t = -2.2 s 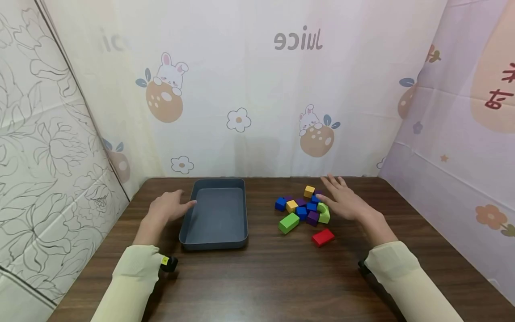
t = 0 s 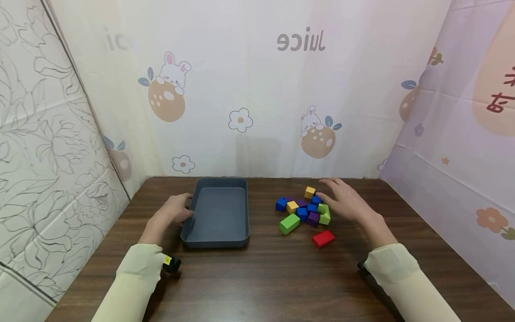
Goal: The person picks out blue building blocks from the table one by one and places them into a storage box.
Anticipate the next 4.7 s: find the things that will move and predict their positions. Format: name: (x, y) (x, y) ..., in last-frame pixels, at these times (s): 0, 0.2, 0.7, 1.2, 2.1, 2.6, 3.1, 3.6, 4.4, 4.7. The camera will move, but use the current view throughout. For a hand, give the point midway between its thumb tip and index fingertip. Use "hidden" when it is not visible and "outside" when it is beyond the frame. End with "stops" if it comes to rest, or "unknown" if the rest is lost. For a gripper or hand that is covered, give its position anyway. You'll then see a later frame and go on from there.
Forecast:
right hand: (327, 189) (327, 189) (327, 189) (324, 187) (305, 185) (295, 187) (288, 196) (285, 202) (285, 206) (283, 206)

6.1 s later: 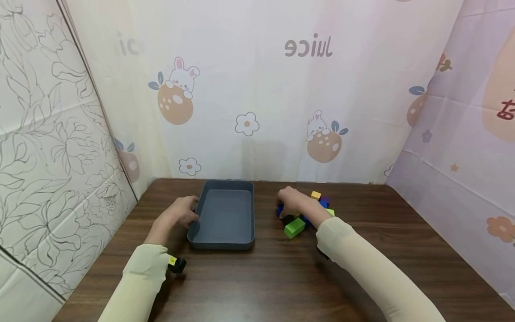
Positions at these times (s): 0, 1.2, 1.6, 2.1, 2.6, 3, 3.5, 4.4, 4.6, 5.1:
blue cube block: (280, 209) (279, 205) (279, 204) (281, 203) (273, 202) (258, 201) (241, 202) (226, 209) (223, 211) (216, 218)
right hand: (287, 213) (283, 206) (283, 206) (285, 204) (277, 203) (262, 204) (245, 204) (228, 211) (225, 214) (218, 221)

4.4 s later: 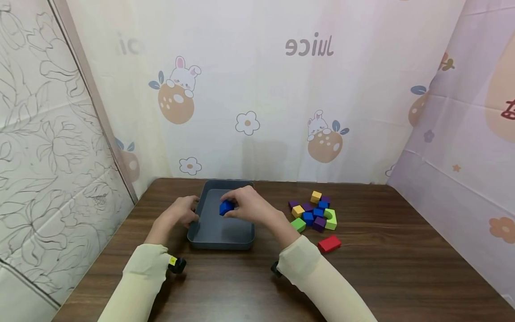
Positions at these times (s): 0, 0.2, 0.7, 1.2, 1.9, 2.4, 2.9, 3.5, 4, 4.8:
blue cube block: (226, 208) (223, 211) (216, 218) (217, 223) (217, 226) (214, 232) stops
right hand: (228, 210) (226, 213) (218, 220) (220, 225) (220, 228) (218, 236) (219, 236) (221, 232) (228, 227) (252, 216)

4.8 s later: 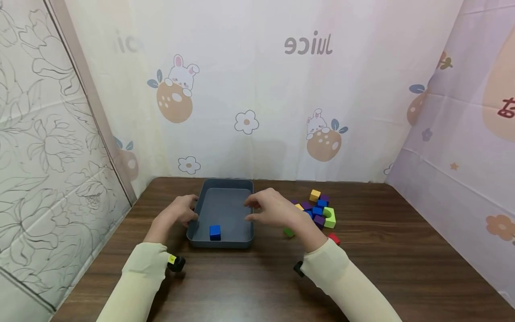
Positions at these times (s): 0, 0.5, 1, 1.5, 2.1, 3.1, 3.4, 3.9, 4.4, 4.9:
right hand: (252, 215) (275, 209) (294, 205) (308, 203) (312, 208) (312, 214) (312, 214) (310, 218) (308, 220) (309, 223)

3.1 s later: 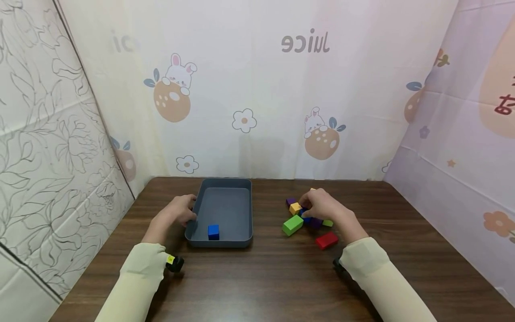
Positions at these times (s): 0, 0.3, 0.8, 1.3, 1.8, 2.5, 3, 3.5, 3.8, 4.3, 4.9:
blue cube block: (305, 217) (305, 217) (303, 217) (301, 218) (302, 218) (302, 218) (301, 215) (305, 213) (305, 212) (303, 211) (298, 209)
right hand: (310, 212) (310, 212) (308, 216) (306, 218) (307, 221) (306, 225) (306, 223) (309, 216) (309, 214) (307, 213) (302, 212)

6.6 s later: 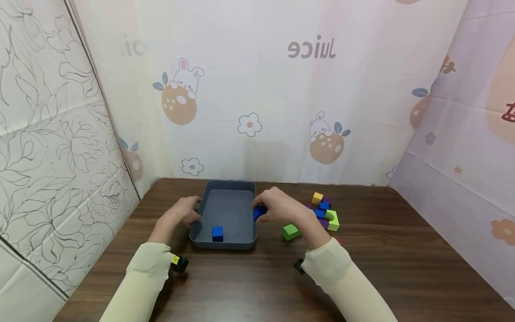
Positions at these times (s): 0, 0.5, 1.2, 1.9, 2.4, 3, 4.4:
blue cube block: (259, 214) (247, 216) (234, 219) (230, 223) (229, 229) (227, 232) (229, 234)
right hand: (261, 218) (249, 219) (235, 223) (232, 227) (230, 232) (231, 236) (235, 234)

